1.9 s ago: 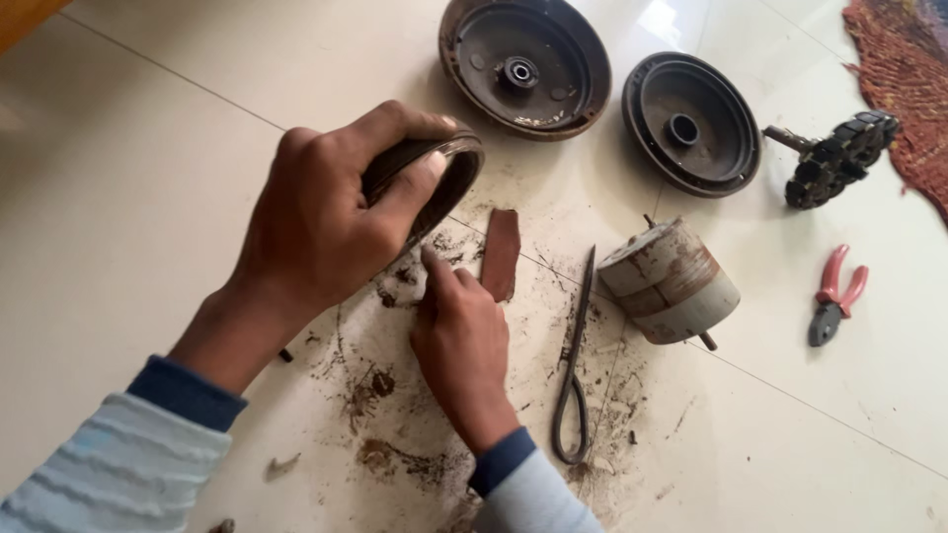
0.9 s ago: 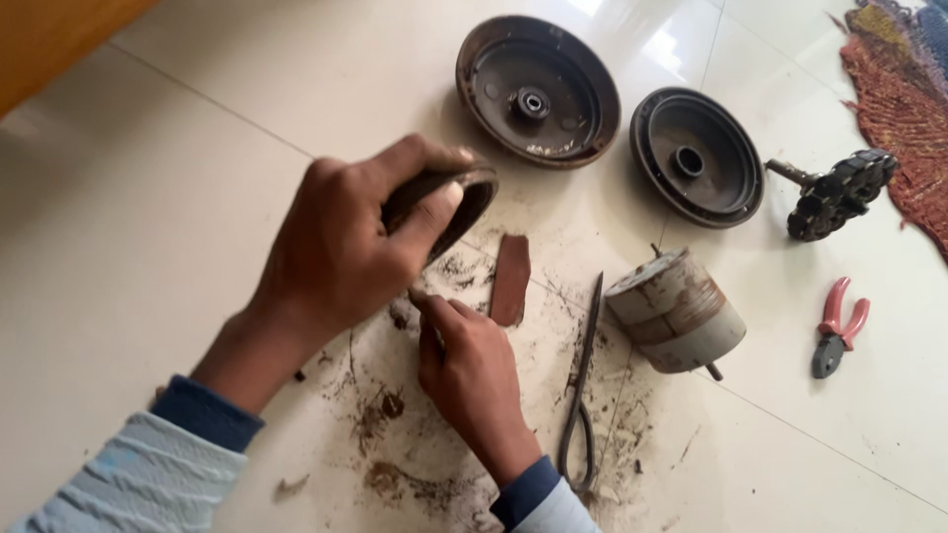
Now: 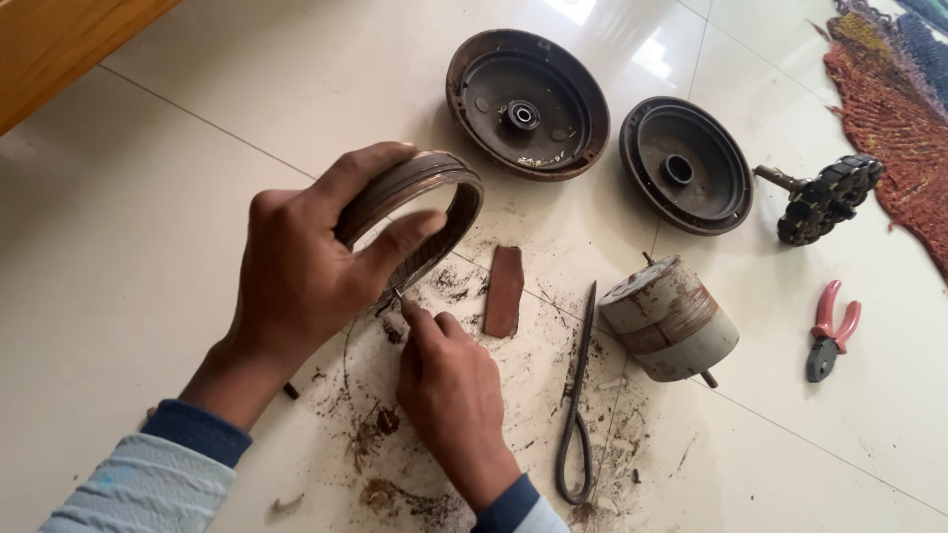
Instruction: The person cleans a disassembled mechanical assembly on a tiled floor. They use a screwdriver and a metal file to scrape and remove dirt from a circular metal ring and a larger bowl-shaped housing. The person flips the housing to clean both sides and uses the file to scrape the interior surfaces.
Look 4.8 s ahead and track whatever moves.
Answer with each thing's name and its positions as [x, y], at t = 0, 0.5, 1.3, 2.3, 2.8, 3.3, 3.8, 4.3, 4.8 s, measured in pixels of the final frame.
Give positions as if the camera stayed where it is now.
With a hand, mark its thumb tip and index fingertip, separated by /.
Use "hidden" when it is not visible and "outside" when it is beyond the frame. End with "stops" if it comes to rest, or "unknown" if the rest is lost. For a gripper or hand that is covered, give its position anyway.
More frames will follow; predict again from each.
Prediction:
metal ring: [410, 222] [428, 225] [412, 221] [422, 202] [400, 203] stops
small yellow screwdriver: [403, 302] [484, 306] [499, 308] [414, 301] [424, 301] [435, 332] [411, 311] [414, 310] [427, 296]
left hand: [437, 219]/[408, 159] [416, 211]/[386, 168] [403, 197]/[383, 206] [431, 182]/[378, 208] [401, 166]/[356, 199] [397, 165]/[340, 201] [406, 166]/[342, 193] [408, 166]/[354, 188] [406, 167]/[345, 199]
right hand: [412, 336]/[405, 297] [470, 304]/[474, 272] [493, 325]/[505, 279] [420, 330]/[417, 302] [427, 327]/[427, 297] [420, 331]/[425, 311] [413, 332]/[413, 313] [409, 327]/[411, 308] [426, 318]/[431, 305]

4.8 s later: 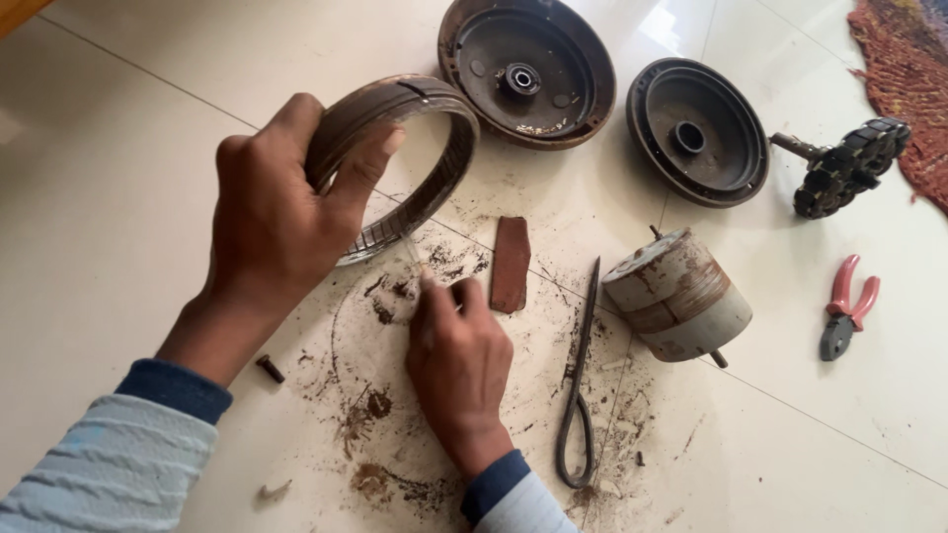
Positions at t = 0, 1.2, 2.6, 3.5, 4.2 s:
small yellow screwdriver: [424, 275] [399, 286] [409, 274] [414, 264] [407, 275]
left hand: [395, 136]/[332, 172] [391, 138]/[324, 175] [407, 139]/[348, 173] [395, 141]/[339, 185] [397, 155]/[334, 195]
right hand: [423, 298]/[428, 285] [397, 302]/[401, 296] [410, 290]/[413, 295] [420, 278]/[421, 291] [418, 284]/[415, 291]

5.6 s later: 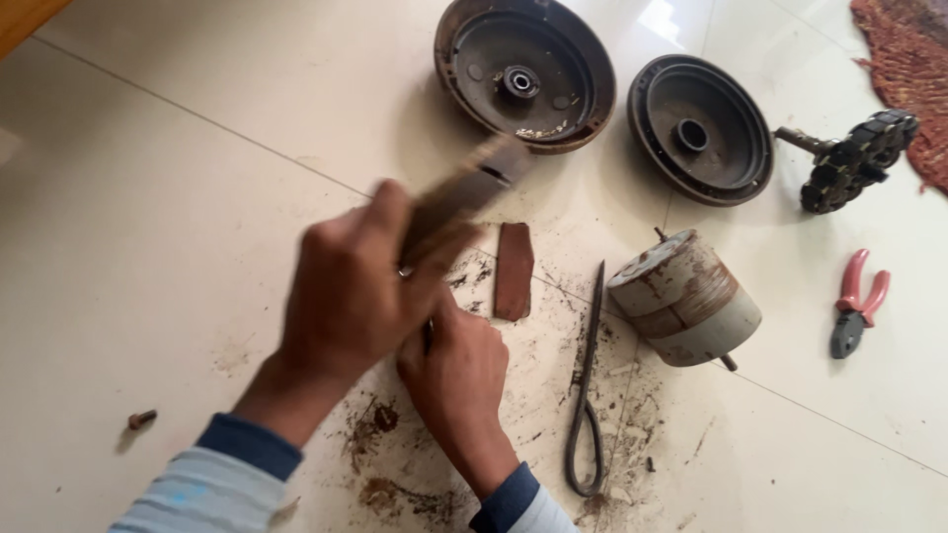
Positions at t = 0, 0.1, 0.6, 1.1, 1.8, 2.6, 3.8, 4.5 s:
metal ring: [452, 207] [470, 203] [449, 148] [418, 157] [438, 171] [437, 172] [417, 174] [424, 173]
small yellow screwdriver: hidden hidden hidden [449, 278] [435, 277] [443, 279] [430, 294] [421, 284]
left hand: [473, 223]/[423, 224] [493, 222]/[441, 220] [460, 144]/[416, 171] [415, 133]/[349, 175] [471, 129]/[399, 143] [464, 126]/[398, 150] [441, 118]/[381, 145] [450, 117]/[385, 142]
right hand: [414, 313]/[421, 302] [394, 315]/[417, 327] [395, 301]/[410, 316] [446, 295]/[462, 291] [445, 313]/[444, 281] [448, 302]/[446, 285] [427, 310]/[419, 287] [429, 314]/[423, 290]

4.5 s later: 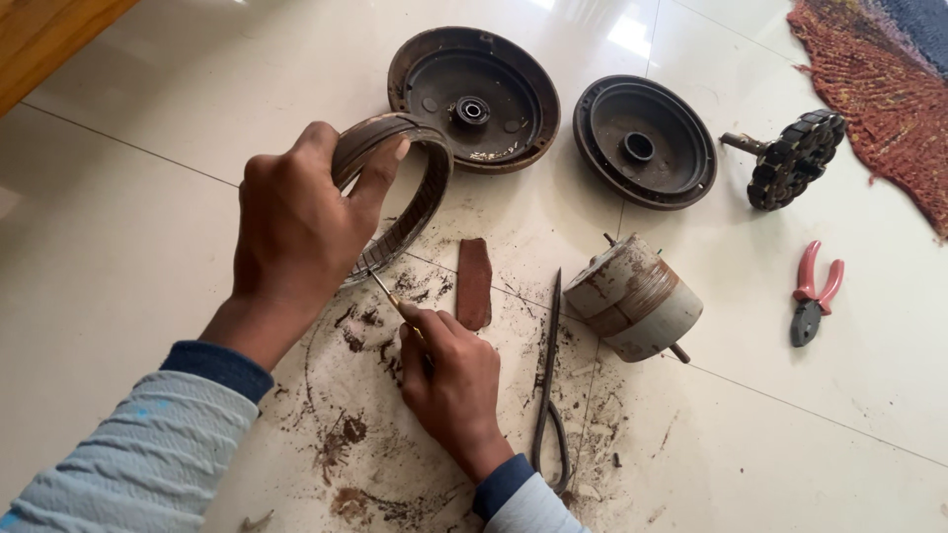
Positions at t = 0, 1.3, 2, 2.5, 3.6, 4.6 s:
small yellow screwdriver: [396, 303] [400, 305] [407, 306] [402, 300] [422, 311] [435, 278]
left hand: [403, 146]/[349, 172] [368, 138]/[322, 185] [401, 153]/[346, 179] [403, 150]/[351, 180] [388, 129]/[335, 172] [391, 130]/[341, 163]
right hand: [405, 332]/[398, 309] [407, 328]/[402, 308] [411, 328]/[407, 308] [412, 328]/[405, 306] [419, 319]/[414, 309] [438, 307]/[439, 290]

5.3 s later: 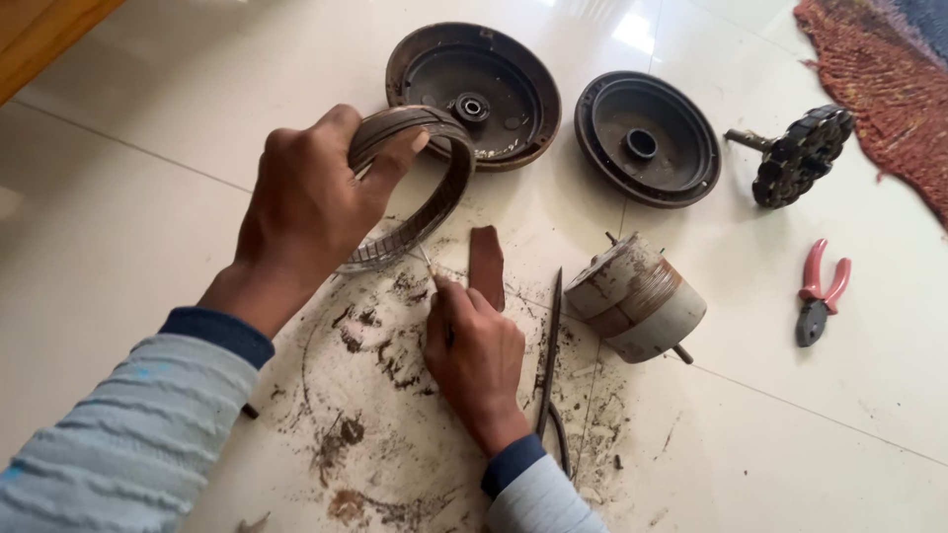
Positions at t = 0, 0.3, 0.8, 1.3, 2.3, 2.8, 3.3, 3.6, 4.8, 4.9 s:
metal ring: [403, 188] [420, 189] [406, 205] [397, 189] [323, 216] [266, 234] stops
small yellow screwdriver: [434, 275] [445, 283] [429, 279] [461, 264] [515, 281] [518, 273] [527, 238] [537, 231] [531, 270] [533, 271]
large brown bowl-shaped housing: [472, 96] [472, 96] [472, 96] [472, 96] [472, 96] [472, 96] [471, 97] [471, 143] [450, 209] [452, 211]
left hand: [422, 140]/[371, 151] [431, 158]/[381, 168] [424, 220]/[379, 228] [411, 180]/[372, 204] [268, 209]/[244, 238] [322, 123]/[272, 124] [468, 167]/[460, 164] [455, 222]/[446, 226] [426, 275]/[427, 282] [437, 273]/[433, 279]
right hand: [442, 300]/[442, 281] [438, 302]/[442, 288] [428, 307]/[427, 284] [446, 287]/[449, 279] [514, 322]/[525, 273] [502, 304]/[506, 262] [503, 260]/[529, 221] [510, 272]/[535, 229] [519, 299]/[522, 273] [528, 306]/[530, 275]

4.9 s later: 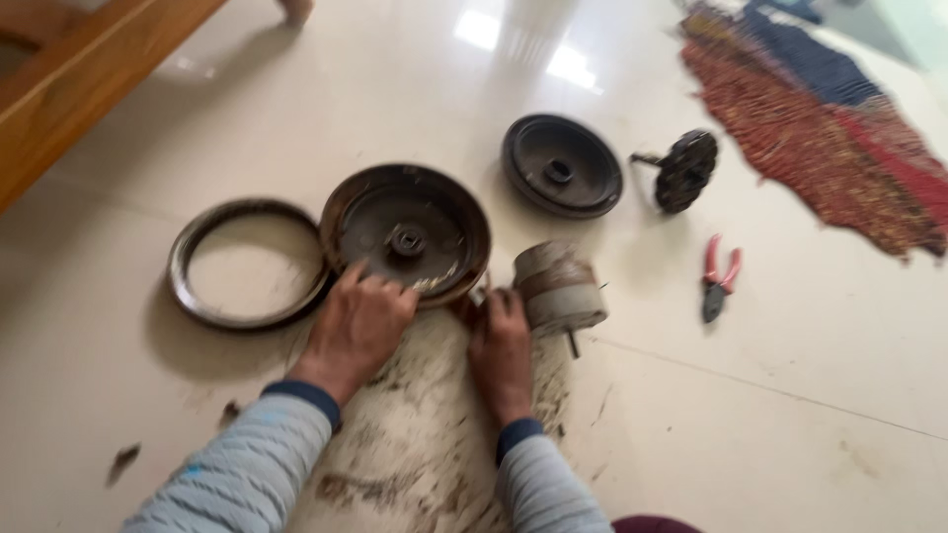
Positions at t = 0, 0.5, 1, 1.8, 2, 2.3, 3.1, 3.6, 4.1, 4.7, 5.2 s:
small yellow screwdriver: [487, 284] [487, 275] [479, 275] hidden hidden hidden hidden [515, 286] [492, 292] [470, 298] [470, 305]
large brown bowl-shaped housing: [406, 235] [409, 233] [383, 303] [388, 315] [395, 308] [398, 307] [401, 252] [387, 356] [392, 324] [413, 263] [410, 280]
left hand: [402, 295]/[400, 301] [398, 190]/[387, 225] [279, 232]/[296, 290] [283, 260]/[327, 277] [290, 256]/[332, 271] [296, 266]/[330, 281] [432, 293]/[397, 292] [437, 400]/[435, 404] [454, 416]/[438, 351] [444, 367]/[446, 304] [422, 393]/[406, 343]
right hand: [486, 316]/[485, 289] [484, 305]/[483, 286] [475, 305]/[470, 287] [474, 280]/[476, 314] [477, 275]/[475, 310] [480, 267]/[469, 293] [447, 283]/[454, 254] [512, 304]/[509, 281] [460, 344]/[484, 304] [465, 317]/[489, 303] [458, 330]/[492, 288]

